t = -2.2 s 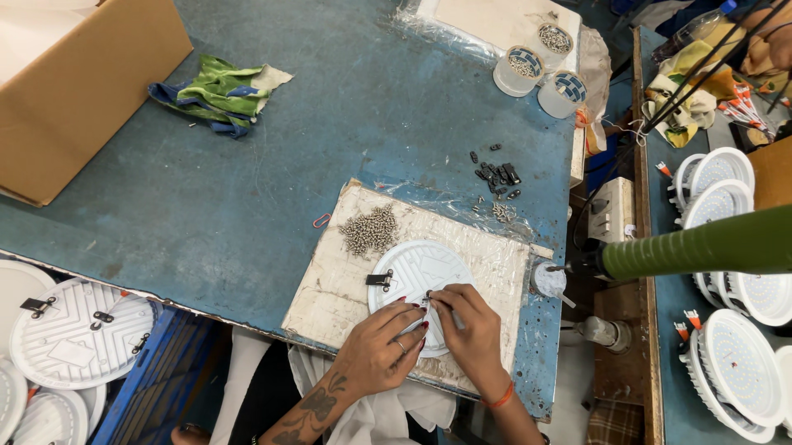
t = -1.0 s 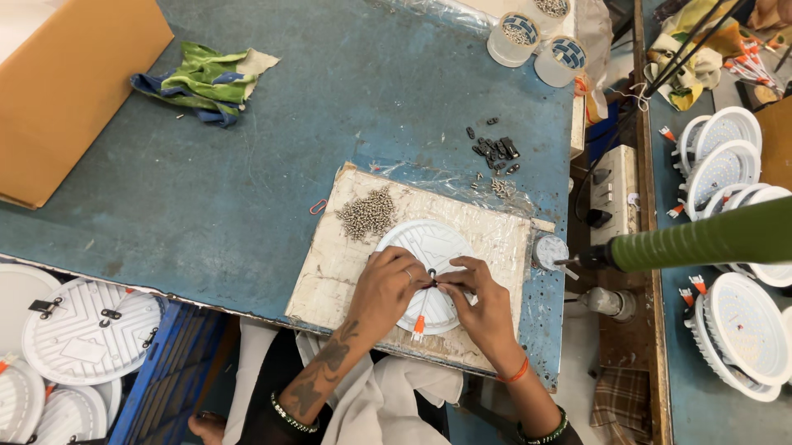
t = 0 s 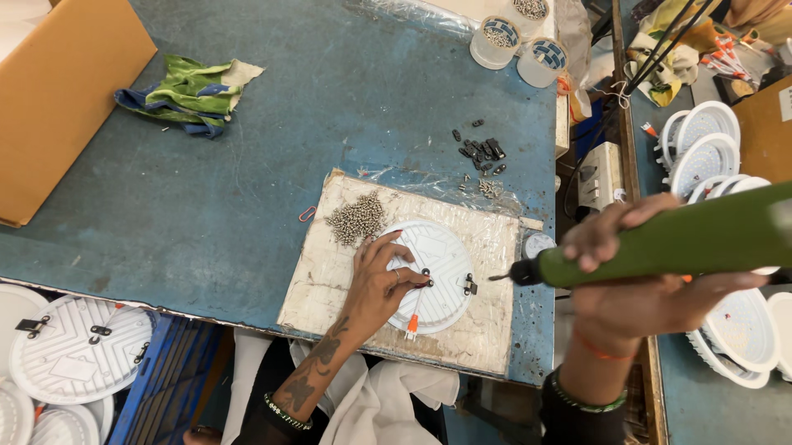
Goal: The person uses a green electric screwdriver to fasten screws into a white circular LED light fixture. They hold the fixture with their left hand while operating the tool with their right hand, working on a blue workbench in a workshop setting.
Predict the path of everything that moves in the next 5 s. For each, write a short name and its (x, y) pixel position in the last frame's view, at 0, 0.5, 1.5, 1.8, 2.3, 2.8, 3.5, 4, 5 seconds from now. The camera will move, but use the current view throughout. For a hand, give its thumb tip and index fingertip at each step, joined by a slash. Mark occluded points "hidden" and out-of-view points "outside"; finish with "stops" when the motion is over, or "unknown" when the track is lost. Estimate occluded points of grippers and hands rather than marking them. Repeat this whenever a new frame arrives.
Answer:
green electric screwdriver: (687, 241) (567, 261) (554, 265) (586, 266) (548, 264) (536, 263) (486, 242) (521, 270) (513, 254)
left hand: (417, 284)/(426, 282) (416, 284)/(425, 281) (414, 285)/(425, 281) (422, 291)/(425, 277) (423, 300)/(424, 279) (422, 300)/(424, 279) (422, 301)/(419, 277) stops
right hand: (757, 286)/(627, 250) (598, 297)/(518, 258) (588, 301)/(509, 260) (629, 306)/(538, 262) (591, 297)/(512, 257) (584, 294)/(509, 253) (548, 289)/(472, 251) (561, 286)/(493, 248) (556, 302)/(484, 259)

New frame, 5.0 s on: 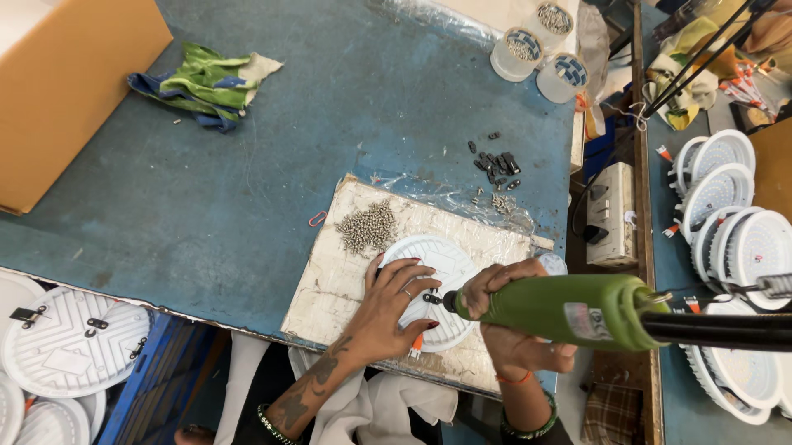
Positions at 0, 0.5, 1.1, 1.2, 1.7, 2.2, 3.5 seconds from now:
green electric screwdriver: (554, 307) (652, 305) (761, 262) stops
white round LED fixture: (427, 293) (426, 310) (435, 311) (435, 313) (449, 329) (445, 329) (438, 320)
left hand: (431, 326)/(436, 286) (419, 324)/(406, 272) (419, 323)/(372, 279) (417, 319)/(379, 283) (439, 392)/(459, 377) (429, 386)/(446, 375) (381, 330)/(374, 301)
right hand: (579, 341)/(501, 285) (701, 355)/(604, 298) (455, 319)/(474, 291) (469, 316)/(480, 293) (516, 337)/(494, 315) (491, 354)/(477, 319) (502, 324)/(471, 312)

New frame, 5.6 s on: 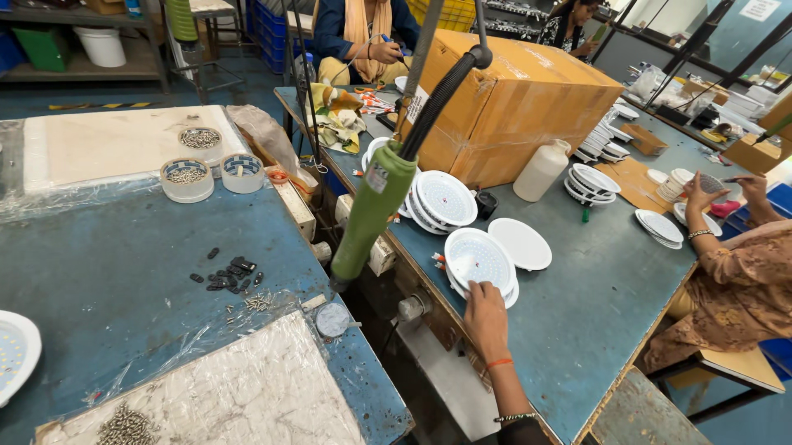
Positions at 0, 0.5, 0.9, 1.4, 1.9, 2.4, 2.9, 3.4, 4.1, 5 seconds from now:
white round LED fixture: (479, 262) (484, 262) (463, 305) outside outside outside outside outside outside outside
right hand: (469, 296)/(470, 283) (486, 291)/(485, 279) (498, 348)/(492, 335) outside outside outside outside outside/(253, 428) outside outside

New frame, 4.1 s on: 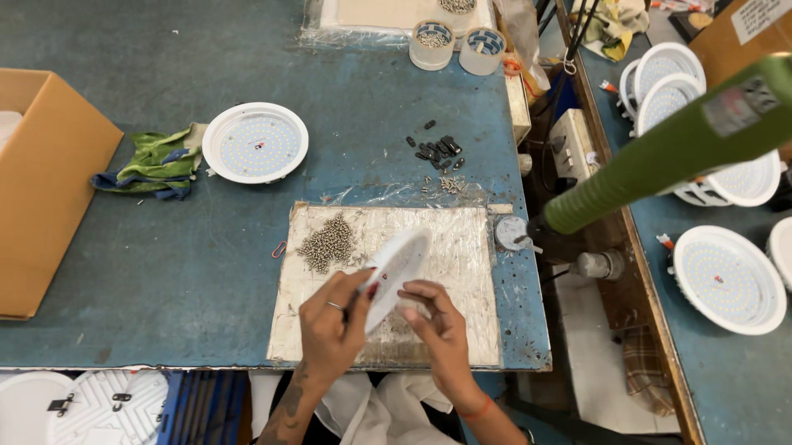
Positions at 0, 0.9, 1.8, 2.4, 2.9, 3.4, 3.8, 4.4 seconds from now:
left hand: (366, 290)/(369, 272) (332, 282)/(333, 271) (336, 286)/(341, 274) stops
right hand: (410, 308)/(405, 287) (357, 321)/(367, 265) (377, 335)/(381, 267) (386, 338)/(374, 274) (387, 338)/(373, 274) (397, 339)/(369, 286) (406, 336)/(363, 291) (403, 334)/(364, 287)

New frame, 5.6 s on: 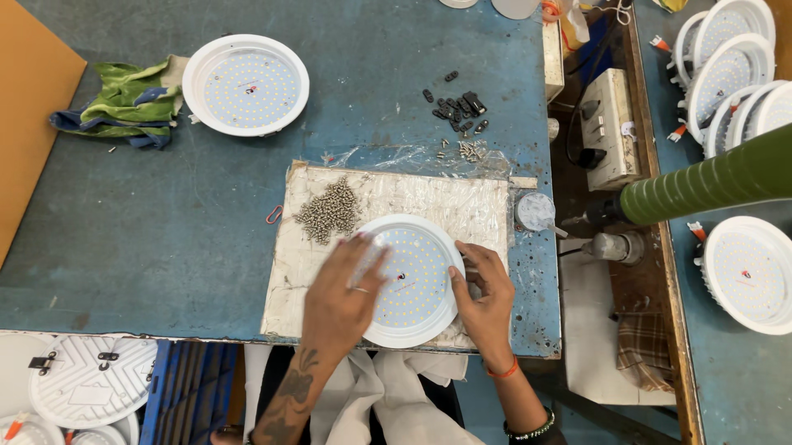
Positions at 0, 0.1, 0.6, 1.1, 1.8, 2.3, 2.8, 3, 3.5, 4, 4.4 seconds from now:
left hand: (387, 283)/(386, 248) (411, 311)/(418, 257) (415, 321)/(422, 255) (417, 319)/(422, 254) (411, 321)/(425, 260) (412, 320)/(423, 257) (377, 277)/(346, 234) (376, 282)/(350, 251) (383, 286)/(353, 262) stops
right hand: (451, 270)/(456, 244) (449, 271)/(455, 243) (448, 272)/(455, 241) (449, 272)/(455, 241) (450, 273)/(456, 242) (450, 273)/(456, 242) (442, 273)/(456, 237) (423, 286)/(455, 239) stops

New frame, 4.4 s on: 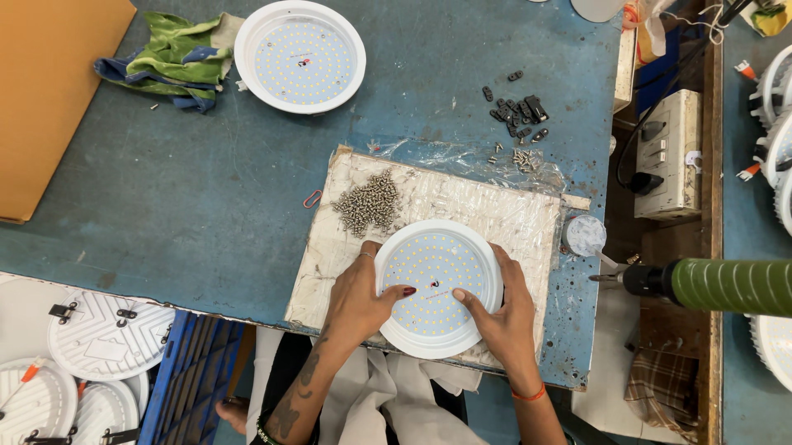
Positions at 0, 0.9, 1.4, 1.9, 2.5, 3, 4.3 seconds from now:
right hand: (452, 294)/(490, 248) (478, 281)/(487, 247) (458, 291)/(482, 254) (460, 285)/(481, 253) (461, 285)/(485, 253) (455, 291)/(483, 249) (455, 285)/(482, 248)

